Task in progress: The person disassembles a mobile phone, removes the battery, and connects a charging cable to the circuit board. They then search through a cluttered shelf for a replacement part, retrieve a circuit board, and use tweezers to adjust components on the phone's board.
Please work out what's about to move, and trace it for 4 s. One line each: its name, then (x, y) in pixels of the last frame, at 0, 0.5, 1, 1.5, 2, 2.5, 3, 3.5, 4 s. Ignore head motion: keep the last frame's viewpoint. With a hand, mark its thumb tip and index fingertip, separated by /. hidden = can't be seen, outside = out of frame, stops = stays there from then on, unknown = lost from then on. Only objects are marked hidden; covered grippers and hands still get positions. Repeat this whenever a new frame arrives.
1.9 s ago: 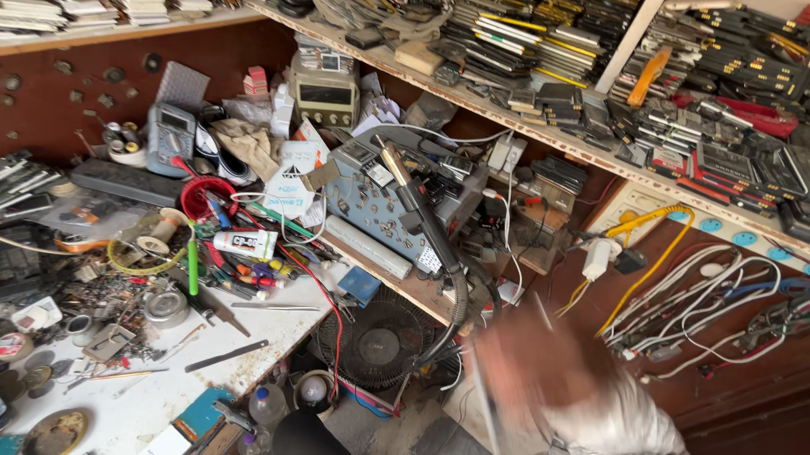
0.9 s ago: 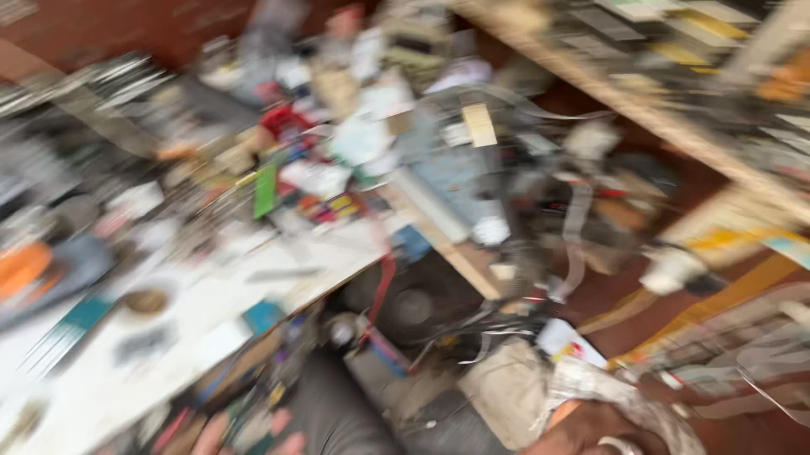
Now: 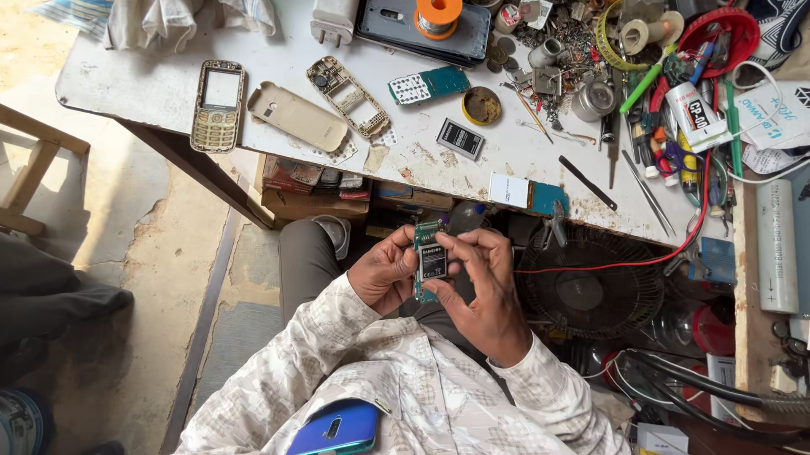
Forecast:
phone circuit board with screen: (429, 262) (433, 262) (437, 262) (437, 263) (438, 263) (442, 258) (454, 278) (453, 323) (440, 354)
black phone battery: (433, 262) (437, 260) (439, 261) (440, 262) (440, 261) (445, 258) (459, 272) hidden hidden
left hand: (412, 253)/(425, 240) (419, 262)/(427, 246) (422, 260)/(430, 249) (422, 262)/(430, 251) (422, 261)/(430, 252) (427, 264)/(434, 249) (428, 271)/(448, 257) (433, 307)/(459, 289) (411, 340)/(434, 331)
right hand: (429, 286)/(439, 239) (432, 289)/(439, 265) (434, 288)/(443, 269) (434, 288)/(445, 269) (433, 286)/(445, 267) (442, 275)/(447, 251) (457, 293)/(466, 245) (465, 325)/(431, 285) (450, 345)/(414, 315)

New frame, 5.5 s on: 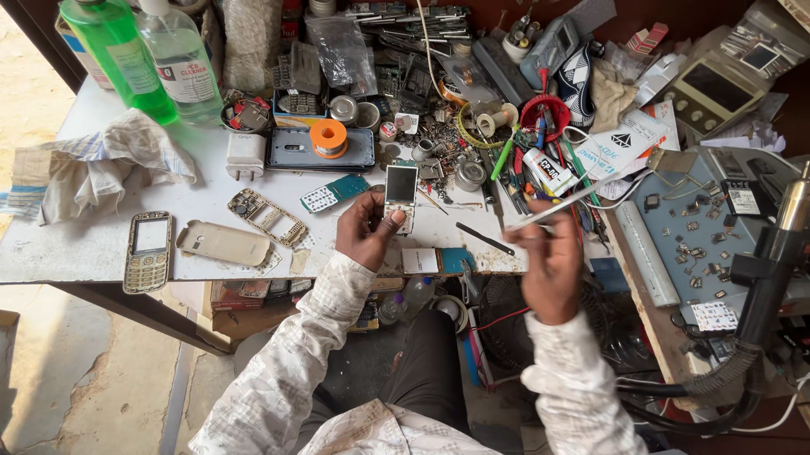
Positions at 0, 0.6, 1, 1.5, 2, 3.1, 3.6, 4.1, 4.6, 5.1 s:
metal tweezers: (552, 210) (463, 207) (460, 207) (460, 206) (459, 210) (460, 210) (460, 210) (460, 210) (460, 210) (537, 213)
right hand: (528, 225)/(531, 208) (431, 211)/(438, 202) (429, 211)/(437, 203) (429, 211)/(437, 203) (427, 213)/(438, 203) (428, 212)/(438, 204) (428, 212)/(439, 204) (428, 212)/(439, 203) (428, 212)/(439, 204) (526, 231)/(528, 218)

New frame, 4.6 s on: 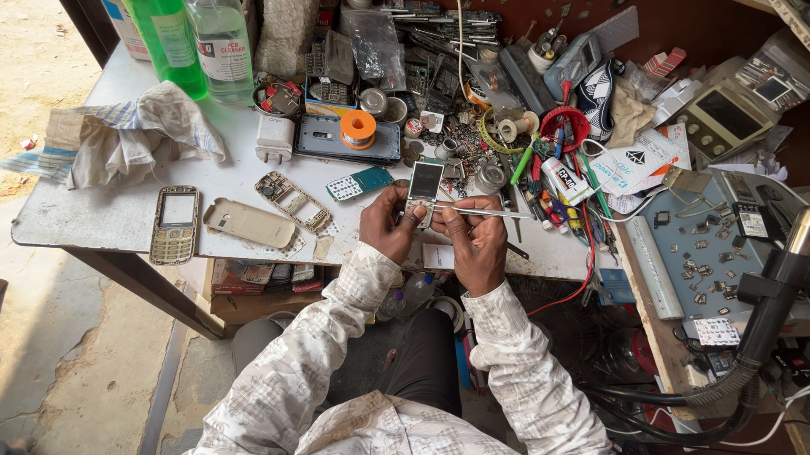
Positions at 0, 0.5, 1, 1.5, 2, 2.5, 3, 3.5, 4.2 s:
phone circuit board with screen: (423, 193) (422, 194) (435, 202) (456, 229) (462, 236) (465, 239) (458, 237) (456, 236) (436, 219)
metal tweezers: (483, 211) (554, 221) (542, 237) stops
left hand: (421, 208)/(417, 199) (423, 208)/(416, 200) (436, 217)/(429, 209) (451, 246)/(448, 237) (457, 253)/(450, 243) (459, 255)/(453, 242) (456, 251)/(448, 241) (454, 252)/(445, 241) (436, 233)/(428, 225)
right hand: (449, 211)/(460, 204) (540, 238)/(543, 226) (515, 240)/(530, 200) (489, 255)/(492, 187) (498, 272)/(492, 199) (469, 289)/(460, 224) (496, 275)/(511, 203) (469, 278)/(468, 215) (564, 228)/(570, 198)

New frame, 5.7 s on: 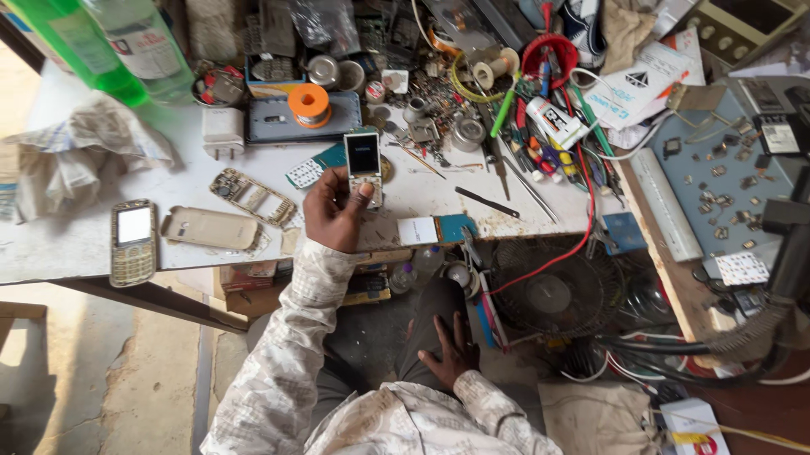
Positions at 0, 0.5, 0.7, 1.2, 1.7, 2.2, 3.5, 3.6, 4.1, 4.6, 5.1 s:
right hand: (419, 355)/(437, 314) (417, 345)/(448, 304) (417, 344)/(449, 304) (425, 353)/(434, 323) (420, 349)/(433, 327) (418, 345)/(429, 325) (423, 361)/(427, 351) (422, 361)/(426, 351) (412, 362)/(410, 353) (411, 361)/(411, 352) (418, 362)/(419, 354)

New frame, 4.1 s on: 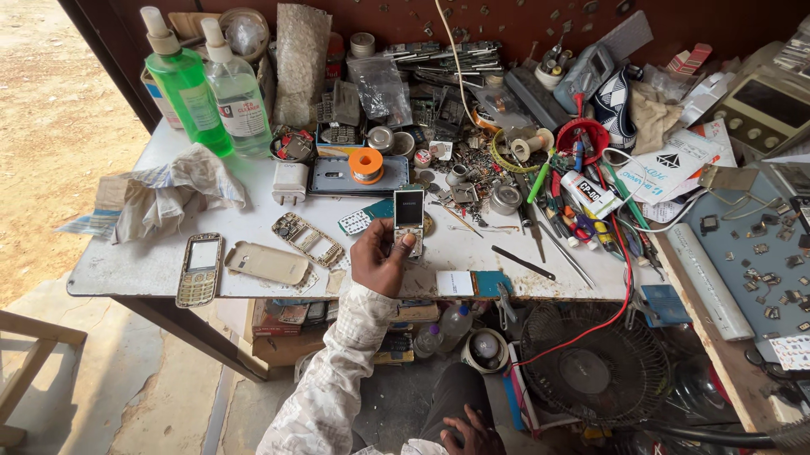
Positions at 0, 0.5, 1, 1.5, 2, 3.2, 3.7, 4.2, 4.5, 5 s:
metal tweezers: (567, 255) (567, 255) (567, 255) (567, 255) (567, 255) (564, 250) (582, 222) (499, 230) (488, 217) (483, 218)
right hand: (435, 434)/(434, 424) (434, 433)/(434, 423) (440, 436)/(442, 427) (437, 438)/(436, 430) (434, 433)/(436, 417) (576, 272)/(585, 248) (599, 257)/(613, 234) (466, 242)/(475, 230) (463, 229)/(469, 218) (464, 231)/(469, 218)

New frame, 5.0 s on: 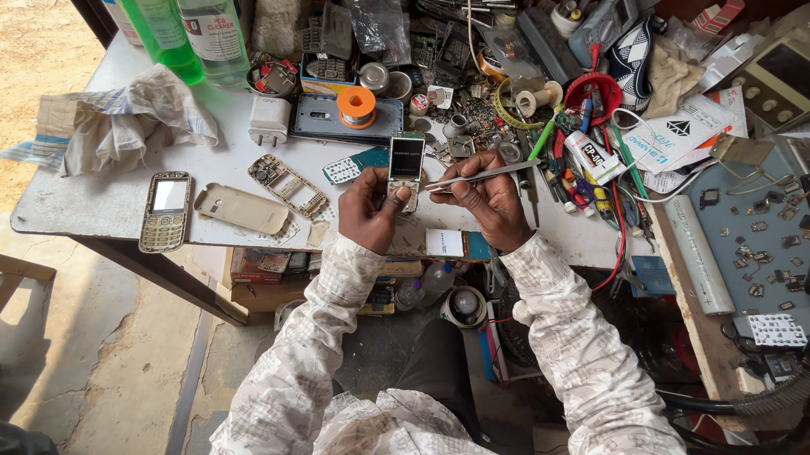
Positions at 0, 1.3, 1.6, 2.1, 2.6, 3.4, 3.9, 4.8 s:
metal tweezers: (481, 174) (479, 175) (478, 176) (494, 177) (479, 246) (460, 211) (454, 208) (447, 208)
right hand: (459, 187)/(466, 174) (454, 185)/(460, 174) (455, 186)/(461, 175) (461, 186)/(469, 176) (446, 238)/(461, 229) (431, 207)/(442, 199) (423, 205)/(435, 197) (419, 205)/(430, 198)

